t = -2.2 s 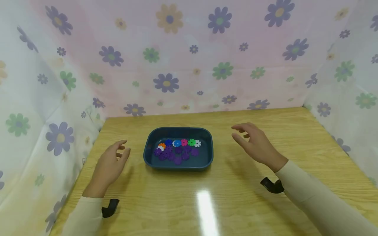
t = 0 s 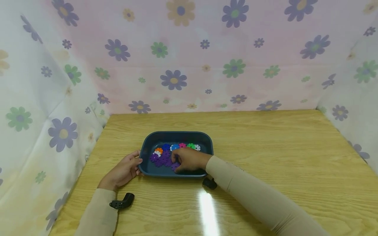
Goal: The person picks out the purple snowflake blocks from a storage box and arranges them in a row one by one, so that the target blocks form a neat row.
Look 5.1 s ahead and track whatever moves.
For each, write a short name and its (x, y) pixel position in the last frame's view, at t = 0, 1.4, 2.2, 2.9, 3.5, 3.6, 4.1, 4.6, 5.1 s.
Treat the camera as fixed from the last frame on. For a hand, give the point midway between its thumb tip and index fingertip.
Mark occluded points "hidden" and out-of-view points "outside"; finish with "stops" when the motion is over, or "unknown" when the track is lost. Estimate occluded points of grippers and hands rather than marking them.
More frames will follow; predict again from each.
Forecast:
purple snowflake block: (175, 166) (217, 135) (219, 148) (219, 154) stops
right hand: (177, 169) (221, 135) (224, 147) (222, 153) (222, 152) (222, 152) (222, 150) (211, 140) (184, 153)

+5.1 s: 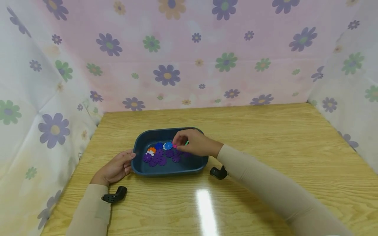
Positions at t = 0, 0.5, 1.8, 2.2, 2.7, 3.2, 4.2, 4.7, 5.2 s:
purple snowflake block: (177, 159) (176, 158) (174, 145) (191, 135) (216, 130) (221, 141) (223, 148) stops
right hand: (179, 147) (178, 156) (178, 145) (196, 136) (221, 131) (226, 139) (227, 146) (225, 144) (213, 138)

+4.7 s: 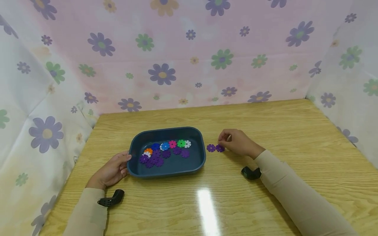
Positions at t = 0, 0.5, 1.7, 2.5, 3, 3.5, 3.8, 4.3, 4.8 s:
purple snowflake block: (167, 154) (167, 154) (167, 154) (164, 154) (165, 153) (165, 152) (166, 151) (179, 132) (216, 126)
right hand: (223, 143) (210, 138) (174, 145) (168, 153) (168, 154) (169, 156) (169, 154) (182, 133) (220, 127)

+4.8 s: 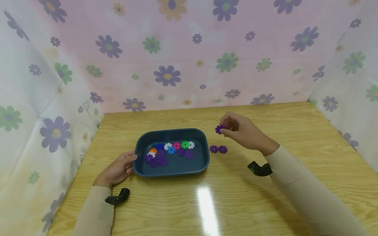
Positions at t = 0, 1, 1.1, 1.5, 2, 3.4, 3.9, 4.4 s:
purple snowflake block: (220, 129) (234, 139) (233, 142) (232, 148) (232, 149) hidden hidden hidden
right hand: (224, 129) (239, 139) (238, 141) (236, 147) (235, 147) (214, 145) (190, 136) (160, 141)

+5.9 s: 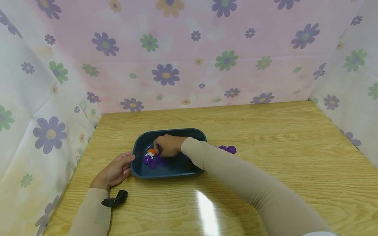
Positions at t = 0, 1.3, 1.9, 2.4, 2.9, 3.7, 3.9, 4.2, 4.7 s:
purple snowflake block: (158, 156) (235, 135) (241, 148) stops
right hand: (162, 157) (240, 133) (246, 145) (246, 146) (245, 145) (198, 127) (182, 132) (162, 145) (151, 157)

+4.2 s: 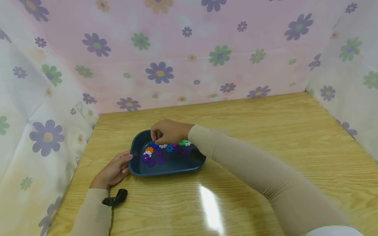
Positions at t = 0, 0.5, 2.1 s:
right hand: (158, 143) (149, 156) (147, 159)

